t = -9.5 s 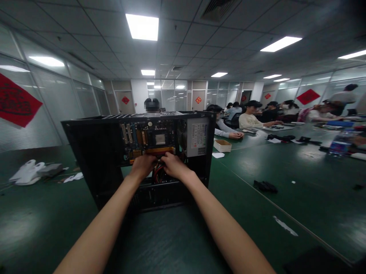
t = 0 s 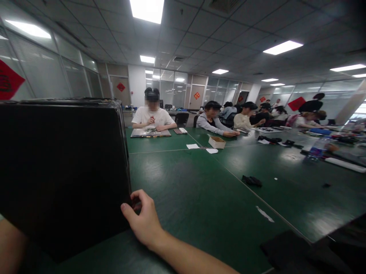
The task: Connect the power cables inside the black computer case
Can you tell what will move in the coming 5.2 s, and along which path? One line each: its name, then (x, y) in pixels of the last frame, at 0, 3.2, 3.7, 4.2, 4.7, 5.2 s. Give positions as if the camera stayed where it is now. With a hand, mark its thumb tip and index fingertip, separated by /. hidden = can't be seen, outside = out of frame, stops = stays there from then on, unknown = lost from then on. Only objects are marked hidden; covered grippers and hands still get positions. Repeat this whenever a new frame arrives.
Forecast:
black computer case: (63, 175) (155, 148) (152, 148) stops
multicolored power cable bundle with black connector: hidden (169, 173) (169, 173) (161, 178) (164, 148) (172, 148)

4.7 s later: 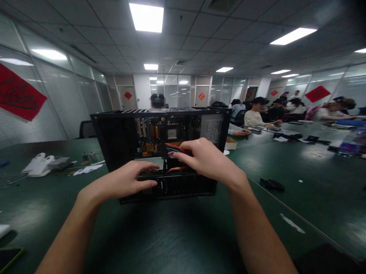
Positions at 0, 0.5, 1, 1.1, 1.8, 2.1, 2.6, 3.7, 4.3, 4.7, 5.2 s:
multicolored power cable bundle with black connector: (174, 155) (183, 155) (177, 158) (175, 158) (168, 159) (168, 160) (167, 174) (169, 169) (175, 162) (175, 159) (179, 162)
left hand: (157, 183)/(162, 168) (175, 169)/(176, 166) (172, 164)/(168, 141) (171, 165)/(167, 141) (164, 167)/(167, 147) (163, 169)/(167, 148) (164, 185)/(170, 157) (164, 178)/(171, 159) (179, 174)/(188, 169) (172, 166)/(178, 165) (142, 150)/(142, 148)
right hand: (174, 154)/(181, 160) (183, 152)/(190, 164) (173, 153)/(179, 165) (171, 154)/(180, 165) (168, 167)/(165, 168) (169, 168)/(166, 170) (170, 183)/(167, 182) (161, 184)/(167, 183) (175, 175)/(170, 175) (168, 169)/(174, 174) (164, 163)/(177, 167)

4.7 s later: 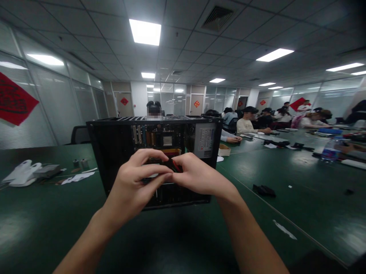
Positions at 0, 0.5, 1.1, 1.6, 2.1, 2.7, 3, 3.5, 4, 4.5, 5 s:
multicolored power cable bundle with black connector: (170, 166) (175, 169) (173, 166) (175, 167) (177, 166) (177, 166) (175, 165) (169, 168) (161, 172) (166, 171) (168, 168)
left hand: (168, 173)/(174, 173) (138, 158)/(138, 155) (149, 161)/(149, 158) (150, 157)/(155, 159) (153, 190)/(151, 190) (153, 171)/(152, 174) (156, 166)/(156, 159) (162, 167)/(162, 155) (154, 167)/(156, 160) (158, 166)/(160, 159) (162, 161)/(164, 159)
right hand: (164, 177)/(169, 181) (160, 170)/(173, 175) (161, 162)/(170, 168) (162, 160)/(172, 167) (164, 159)/(173, 166) (164, 160)/(173, 167) (162, 159)/(170, 166) (165, 151)/(166, 166) (165, 171)/(155, 164) (168, 167)/(164, 164) (179, 159)/(175, 158)

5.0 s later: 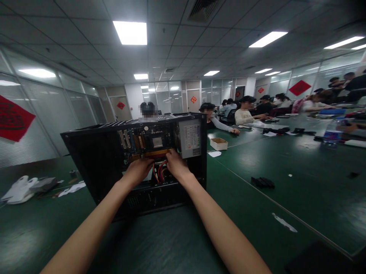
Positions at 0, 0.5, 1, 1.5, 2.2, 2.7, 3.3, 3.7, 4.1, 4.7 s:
multicolored power cable bundle with black connector: (160, 170) (162, 171) (157, 172) (149, 175) (143, 175) (143, 176) (150, 174) (155, 173) (156, 173) (143, 207)
left hand: (153, 164)/(155, 162) (155, 167)/(157, 167) (154, 167)/(155, 167) (156, 168)/(155, 175) (155, 168)/(154, 172) (155, 168)/(155, 173) (154, 166)/(155, 168) (155, 165)/(155, 169) (155, 165)/(156, 166) (153, 185)/(149, 189)
right hand: (170, 160)/(166, 160) (168, 167)/(165, 164) (166, 170)/(164, 168) (162, 167)/(159, 165) (163, 165)/(161, 165) (163, 164)/(161, 164) (164, 163)/(161, 163) (167, 164)/(164, 164) (168, 163)/(165, 164) (175, 187)/(183, 185)

